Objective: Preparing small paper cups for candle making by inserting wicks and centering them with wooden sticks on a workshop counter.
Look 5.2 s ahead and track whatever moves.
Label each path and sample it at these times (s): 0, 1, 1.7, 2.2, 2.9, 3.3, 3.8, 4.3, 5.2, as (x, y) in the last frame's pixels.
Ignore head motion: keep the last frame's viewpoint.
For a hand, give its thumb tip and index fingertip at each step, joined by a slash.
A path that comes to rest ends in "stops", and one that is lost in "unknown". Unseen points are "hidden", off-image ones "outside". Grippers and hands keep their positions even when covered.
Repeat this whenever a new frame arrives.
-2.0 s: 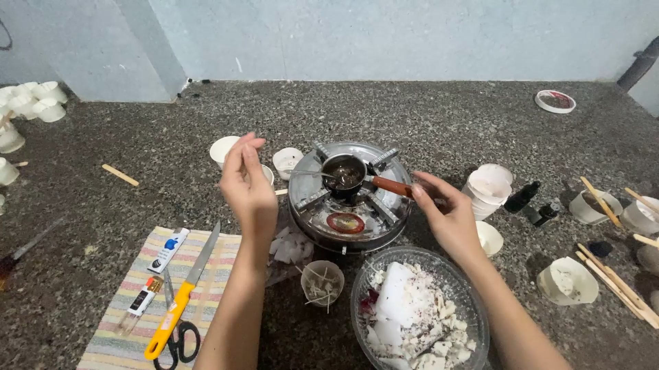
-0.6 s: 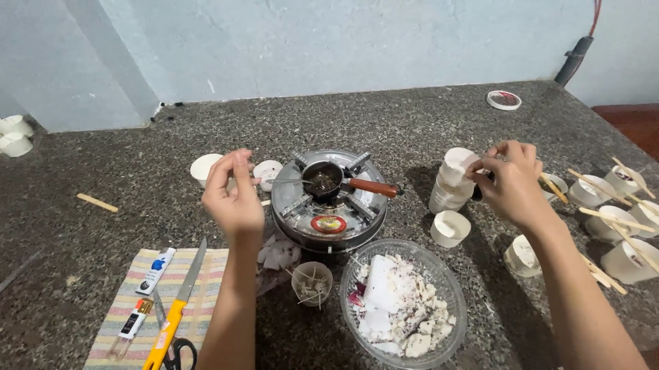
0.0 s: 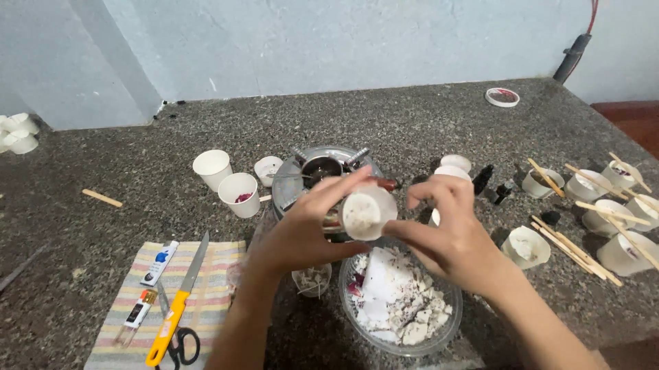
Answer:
white paper cup: (367, 213) (332, 325) (350, 352) stops
clear plastic bowl of wax pieces: (402, 296) (430, 263) (446, 276) stops
candle wick: hidden hidden hidden (314, 315) (322, 350) outside (357, 367) (356, 366) outside
left hand: (368, 251)/(367, 170) (329, 331)/(341, 285) (296, 267)/(294, 263) (315, 250)/(308, 257) (311, 254)/(309, 257) (349, 298)/(345, 305) (348, 310)/(350, 301) (346, 305)/(342, 296) (349, 309)/(333, 276)
right hand: (395, 239)/(387, 222) (459, 234)/(454, 227) (431, 210)/(432, 192) (356, 270)/(356, 260) (360, 273)/(358, 263) (365, 277)/(362, 267) (365, 287)/(360, 270) (368, 290)/(362, 273) (363, 294)/(357, 272)

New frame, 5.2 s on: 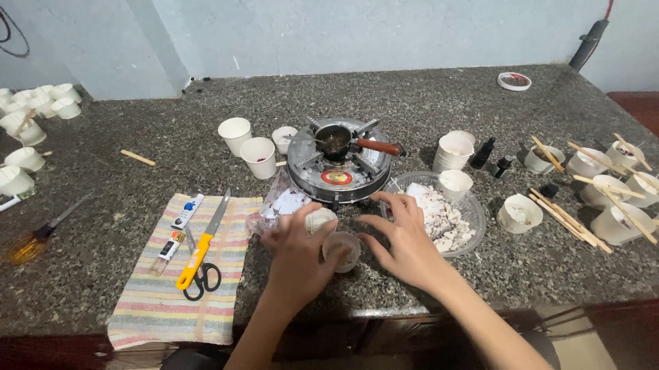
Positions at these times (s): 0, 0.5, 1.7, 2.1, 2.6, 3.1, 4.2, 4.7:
white paper cup: (342, 252) (342, 252) (342, 252) (342, 252) (344, 254) (365, 254) stops
candle wick: (342, 253) (358, 258) stops
wooden craft stick: (566, 218) (566, 218) (565, 183) (379, 225) (363, 229) (366, 237) (361, 245) (359, 246)
left hand: (349, 248)/(337, 224) (274, 225)/(265, 218) (290, 236)/(284, 229) (343, 253)/(336, 241) (359, 279)/(319, 248) (367, 258)/(360, 248) (342, 257)/(341, 255) (343, 264)/(343, 254)
right hand: (363, 238)/(358, 219) (436, 200)/(434, 192) (592, 203)/(586, 220) (408, 248)/(414, 246) (386, 249)/(395, 248) (388, 257)/(398, 250) (392, 257)/(388, 257) (398, 253)/(384, 249)

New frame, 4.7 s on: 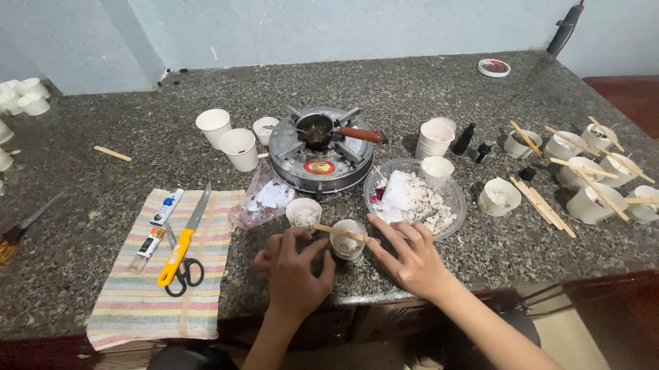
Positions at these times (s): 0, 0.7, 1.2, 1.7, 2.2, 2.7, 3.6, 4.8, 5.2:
wooden craft stick: (342, 233) (343, 233) (345, 234) (346, 233) (349, 235) (355, 237) (344, 231) hidden hidden
left hand: (327, 253)/(327, 243) (341, 241)/(342, 228) (351, 227)/(346, 235) (352, 228)/(348, 235) (338, 237)/(337, 234) (331, 233)/(328, 236) (334, 250)/(331, 240) (371, 266)/(340, 249) (377, 271)/(339, 253)
right hand: (381, 240)/(367, 236) (376, 253)/(370, 235) (384, 241)/(372, 238) (386, 240)/(374, 236) (384, 237)/(375, 235) (375, 251)/(367, 239) (350, 228)/(358, 228) stops

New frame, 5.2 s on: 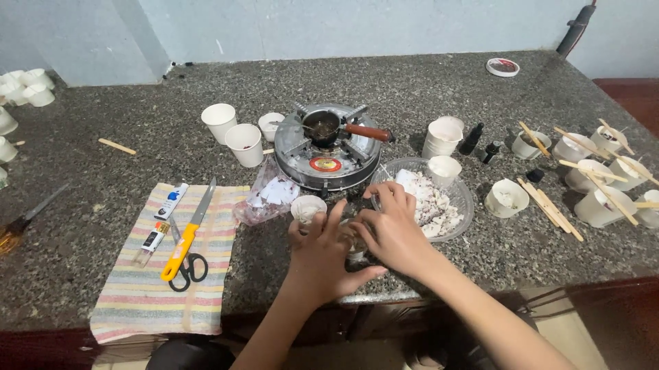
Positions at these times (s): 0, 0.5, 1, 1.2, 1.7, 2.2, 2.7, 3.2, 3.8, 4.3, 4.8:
dark glass bottle: (470, 143) (470, 143) (470, 143) (470, 143) (470, 143) (470, 143) (470, 143) (470, 143) (470, 143) (470, 142) (385, 96)
black dropper cap: (477, 131) (477, 131) (477, 131) (477, 131) (477, 131) (477, 131) (477, 131) (477, 131) (477, 131) (483, 127) (408, 75)
left hand: (383, 270)/(344, 252) (369, 277)/(358, 238) (347, 240)/(347, 235) (357, 255)/(342, 243) (349, 264)/(329, 222) (356, 260)/(339, 225) (348, 239)/(337, 234) (316, 141)/(302, 138) (267, 113)/(257, 120) (298, 111)/(298, 107) (364, 136)/(345, 93)
right hand: (356, 227)/(364, 230) (351, 230)/(359, 230) (361, 246)/(360, 230) (360, 248)/(362, 234) (357, 244)/(355, 234) (356, 243)/(355, 234) (391, 210)/(368, 197) (361, 136)/(367, 122) (483, 105)/(486, 102) (466, 131)/(473, 127) (391, 102)/(407, 72)

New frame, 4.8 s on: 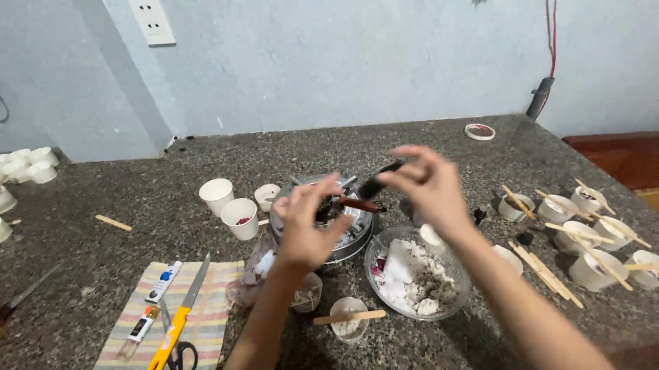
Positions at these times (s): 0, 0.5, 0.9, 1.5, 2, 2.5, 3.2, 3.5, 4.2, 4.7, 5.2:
dark glass bottle: (372, 186) (327, 209) (309, 209) (308, 209) (316, 214) (317, 205) (318, 208) (318, 207) (316, 209) (307, 208) (274, 198)
black dropper cap: (391, 169) (343, 190) (313, 191) (307, 193) (318, 199) (320, 176) (319, 180) (319, 180) (324, 175) (333, 166) (318, 171)
left hand: (355, 218)/(335, 178) (337, 218)/(323, 205) (312, 215)/(320, 241) (310, 214)/(328, 219) (319, 212)/(338, 220) (315, 215)/(333, 221) (319, 217)/(336, 223) (317, 219)/(336, 224) (316, 221)/(335, 225) (310, 213)/(329, 215) (276, 203)/(297, 202)
right hand: (378, 186)/(391, 157) (327, 183)/(352, 219) (329, 209)/(321, 203) (315, 188)/(334, 198) (324, 197)/(323, 186) (336, 178)/(335, 167) (333, 173)/(336, 176) (333, 178)/(337, 180) (338, 166)/(339, 164) (347, 157)/(348, 157) (325, 168)/(326, 169)

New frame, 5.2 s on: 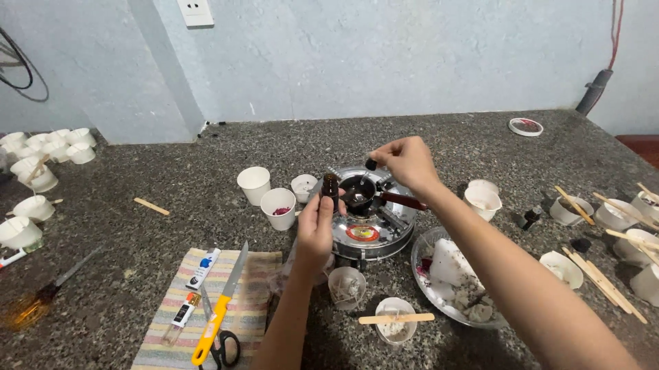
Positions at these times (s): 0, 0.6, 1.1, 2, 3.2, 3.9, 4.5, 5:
dark glass bottle: (329, 191) (328, 191) (328, 189) (342, 194) (356, 200) (353, 209) (492, 140) (516, 202)
black dropper cap: (371, 163) (368, 165) (368, 171) (376, 145) (366, 184) (369, 197) (521, 128) (527, 186)
left hand: (325, 196)/(345, 195) (322, 195)/(342, 194) (323, 195)/(344, 194) (340, 200)/(355, 199) (356, 209)/(365, 215) (364, 218)/(354, 198) (340, 201)/(335, 188) (344, 207)/(340, 212)
right hand: (372, 160)/(372, 161) (367, 160)/(366, 162) (368, 163)/(365, 164) (381, 134)/(376, 133) (367, 185)/(364, 186) (357, 213)/(358, 203) (488, 139)/(495, 140) (511, 194)/(527, 200)

